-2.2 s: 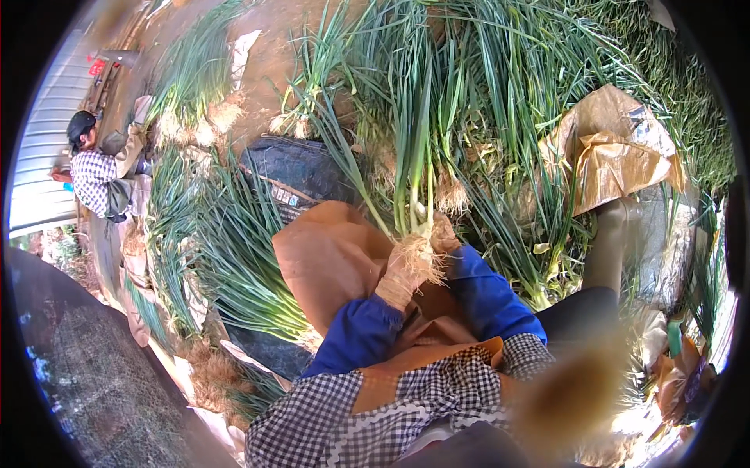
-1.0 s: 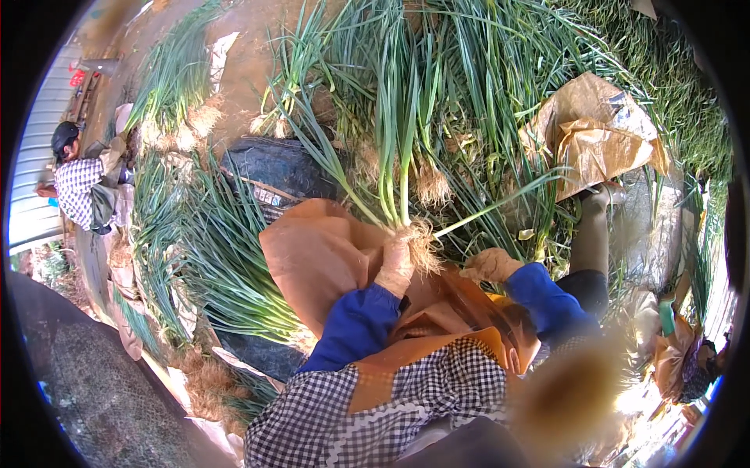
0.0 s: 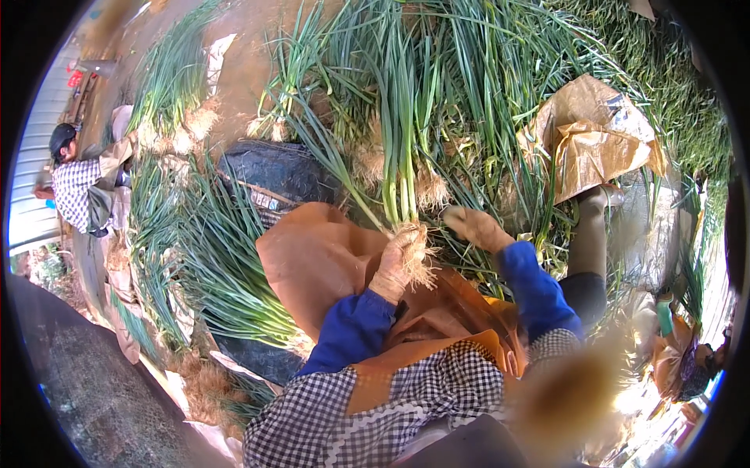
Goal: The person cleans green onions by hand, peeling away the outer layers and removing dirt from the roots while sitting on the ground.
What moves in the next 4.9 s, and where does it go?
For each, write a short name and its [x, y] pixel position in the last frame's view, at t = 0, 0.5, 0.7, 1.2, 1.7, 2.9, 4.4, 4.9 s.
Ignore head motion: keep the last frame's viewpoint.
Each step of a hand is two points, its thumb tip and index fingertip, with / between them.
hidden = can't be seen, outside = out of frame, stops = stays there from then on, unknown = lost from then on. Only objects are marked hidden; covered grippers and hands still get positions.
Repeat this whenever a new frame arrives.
bunch of green onions: [395, 175] [361, 165] [382, 185] [379, 175] [369, 175] [352, 171] [371, 175] [364, 182]
left hand: [410, 234]/[416, 225] [406, 217]/[411, 207] [433, 236]/[436, 226] [429, 233]/[431, 225] [407, 220]/[413, 212] [381, 220]/[387, 216] [418, 225]/[418, 218] [418, 232]/[417, 223]
right hand: [450, 229]/[439, 220] [437, 175]/[447, 172] [449, 207]/[440, 203] [446, 189]/[442, 190] [477, 222]/[478, 225] [426, 245]/[419, 235] [478, 258]/[486, 255] [422, 209]/[427, 215]

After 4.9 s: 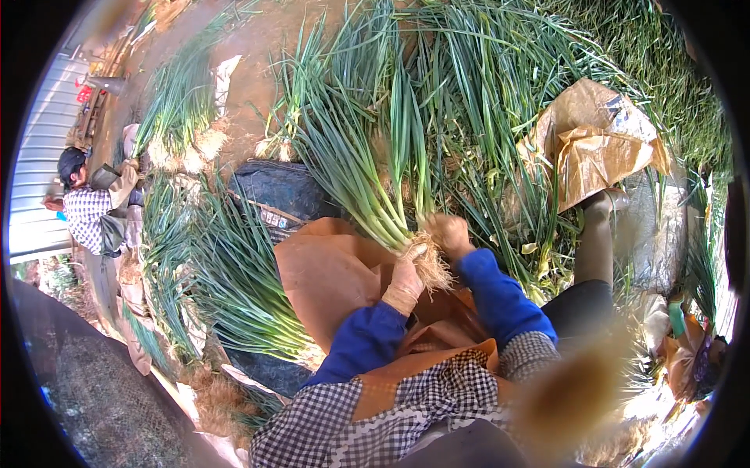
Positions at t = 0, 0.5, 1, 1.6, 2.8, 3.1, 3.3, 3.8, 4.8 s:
bunch of green onions: [373, 197] [387, 183] [376, 179] [381, 191] [392, 194] [389, 191] [391, 181] [381, 171] [419, 188]
left hand: [426, 245]/[425, 236] [407, 239]/[423, 227] [398, 239]/[409, 222] [431, 250]/[432, 238] [439, 249]/[439, 235] [433, 247]/[436, 232] [429, 246]/[437, 232] [418, 242]/[424, 215] [469, 255]/[471, 241]
right hand: [430, 222]/[435, 228] [428, 205]/[439, 211] [426, 206]/[435, 203] [435, 206]/[438, 207] [446, 220]/[446, 219] [502, 209]/[494, 214] [505, 254]/[511, 258] [447, 261]/[452, 246] [475, 213]/[479, 222]

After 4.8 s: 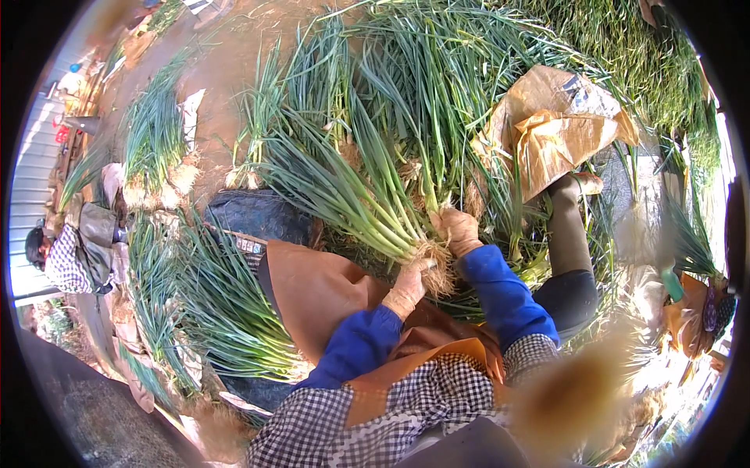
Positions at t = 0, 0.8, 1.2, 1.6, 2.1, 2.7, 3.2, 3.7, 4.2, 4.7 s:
bunch of green onions: [369, 205] [373, 207] [345, 199] [365, 205] [352, 204] [355, 209] [350, 208] [363, 200] [333, 198] [357, 209]
left hand: [429, 260]/[429, 246] [417, 263]/[418, 246] [390, 259]/[395, 240] [416, 260]/[416, 244] [400, 261]/[402, 241] [405, 262]/[405, 245] [401, 262]/[401, 246] [395, 260]/[399, 242] [382, 256]/[384, 227] [410, 264]/[414, 248]
right hand: [428, 219]/[434, 226] [413, 219]/[404, 208] [440, 207]/[451, 210] [411, 218]/[420, 222] [433, 217]/[444, 217] [406, 191]/[404, 187] [407, 232]/[412, 218] [489, 264]/[493, 263] [428, 263]/[433, 263] [407, 219]/[414, 216]

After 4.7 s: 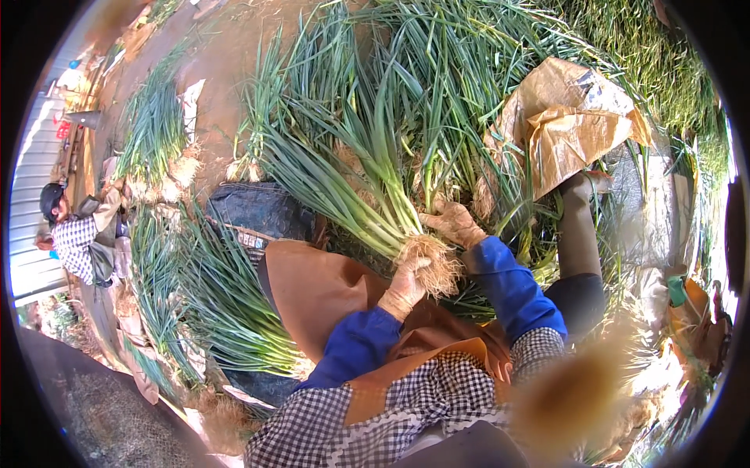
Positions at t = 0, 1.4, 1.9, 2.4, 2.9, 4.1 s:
bunch of green onions: [369, 201] [382, 203] [377, 207] [371, 202] [375, 199] [375, 186]
left hand: [422, 261]/[426, 244] [435, 267]/[446, 249] [432, 265]/[438, 245] [422, 257]/[427, 237] [413, 255]/[427, 235] [398, 252]/[418, 238]
right hand: [420, 213]/[427, 210] [438, 218]/[428, 206] [456, 189]/[456, 198] [524, 225]/[517, 231] [492, 226]/[486, 248] [424, 191]/[417, 189]

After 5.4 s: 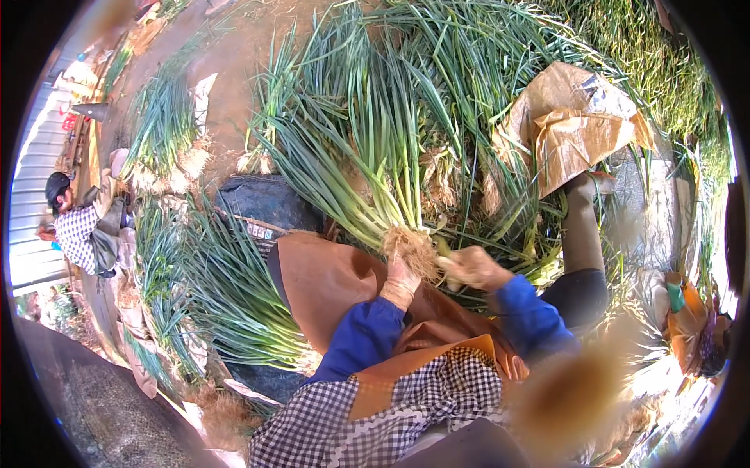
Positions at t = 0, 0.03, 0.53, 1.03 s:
left hand: [411, 244]/[415, 230] [411, 243]/[416, 228] [406, 240]/[416, 233] [395, 239]/[409, 228]
right hand: [452, 256]/[454, 265] [467, 260]/[466, 273] [424, 235]/[432, 234] [486, 261]/[489, 253]

